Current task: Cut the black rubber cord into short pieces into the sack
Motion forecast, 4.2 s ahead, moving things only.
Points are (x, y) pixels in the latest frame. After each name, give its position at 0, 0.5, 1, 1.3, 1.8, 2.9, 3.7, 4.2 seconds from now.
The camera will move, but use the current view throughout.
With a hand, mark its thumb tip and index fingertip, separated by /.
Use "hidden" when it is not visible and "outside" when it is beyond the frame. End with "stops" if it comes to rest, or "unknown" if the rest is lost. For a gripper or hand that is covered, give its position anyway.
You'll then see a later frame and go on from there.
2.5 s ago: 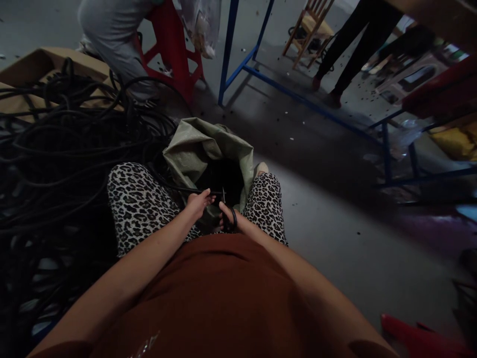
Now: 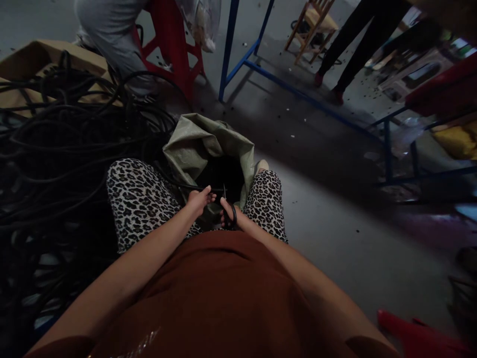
left hand: (212, 187)/(210, 191) (205, 185)/(204, 191) (205, 186)/(203, 191) (203, 184)/(203, 188) (204, 183)/(204, 188) stops

